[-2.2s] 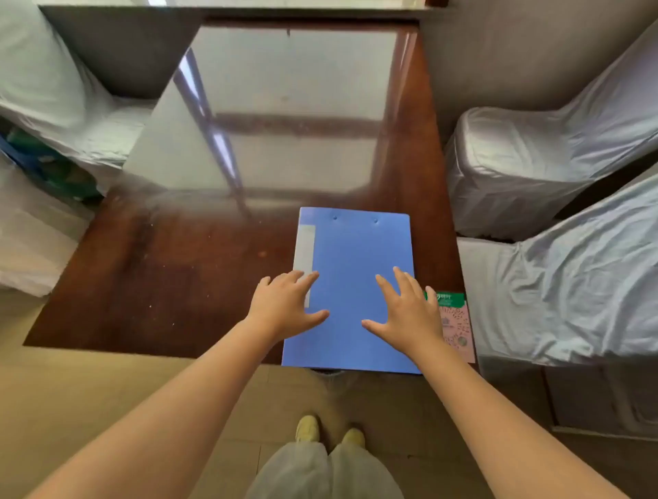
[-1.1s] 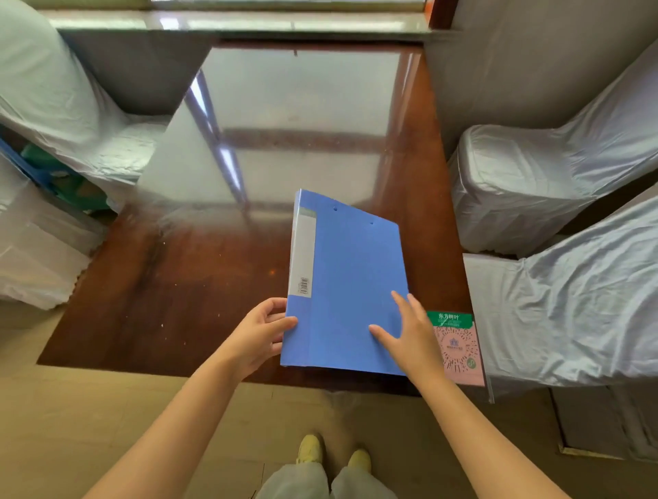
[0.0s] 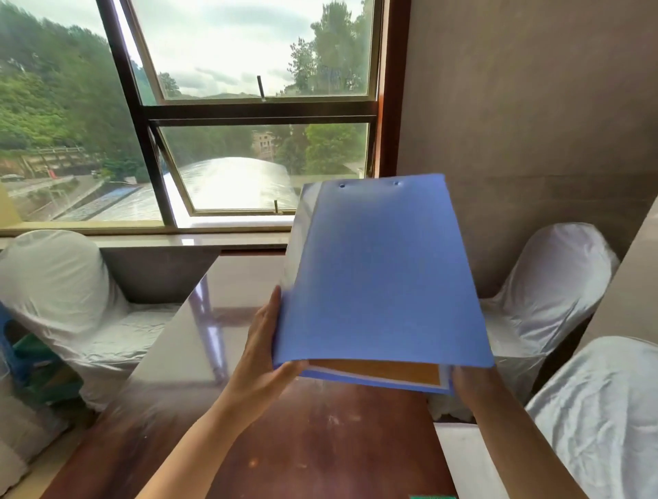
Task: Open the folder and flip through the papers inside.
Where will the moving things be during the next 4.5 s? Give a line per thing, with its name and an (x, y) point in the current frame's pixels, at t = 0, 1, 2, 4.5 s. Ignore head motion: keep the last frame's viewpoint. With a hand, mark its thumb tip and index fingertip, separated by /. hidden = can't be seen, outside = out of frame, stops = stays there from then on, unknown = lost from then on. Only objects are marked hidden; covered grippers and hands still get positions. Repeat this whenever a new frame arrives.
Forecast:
blue folder: (378, 276) (276, 263) (307, 280) hidden
clipped drink menu papers: hidden (377, 261) (333, 276) hidden
left hand: (318, 354)/(279, 285) (277, 359)/(275, 337) (302, 377)/(305, 353) unknown
right hand: (444, 304)/(431, 302) (439, 321)/(456, 262) (269, 301)/(258, 272) unknown

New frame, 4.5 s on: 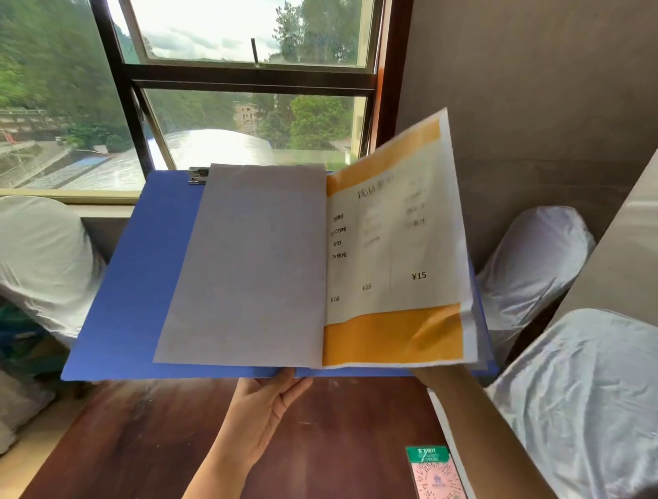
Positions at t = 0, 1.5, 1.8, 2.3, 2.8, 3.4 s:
blue folder: hidden (287, 276) (279, 274) (292, 285) (291, 287) (289, 292)
clipped drink menu papers: hidden (318, 270) (313, 268) (322, 273) (327, 276) (324, 286)

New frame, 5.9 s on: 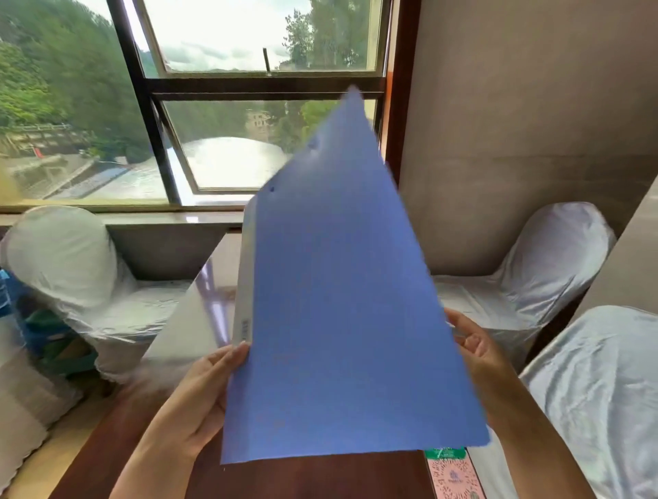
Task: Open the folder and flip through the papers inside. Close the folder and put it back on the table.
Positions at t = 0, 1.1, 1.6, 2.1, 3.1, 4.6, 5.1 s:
blue folder: (344, 303) (361, 401) (353, 427) (364, 432) stops
left hand: (250, 347)/(275, 351) (299, 431)/(310, 420) (302, 458)/(301, 450) (323, 490)/(314, 445) outside outside outside
right hand: (425, 340)/(422, 311) (422, 428)/(418, 415) (410, 448)/(410, 441) (386, 497)/(390, 445) outside/(402, 495) outside/(405, 496) outside/(405, 497)

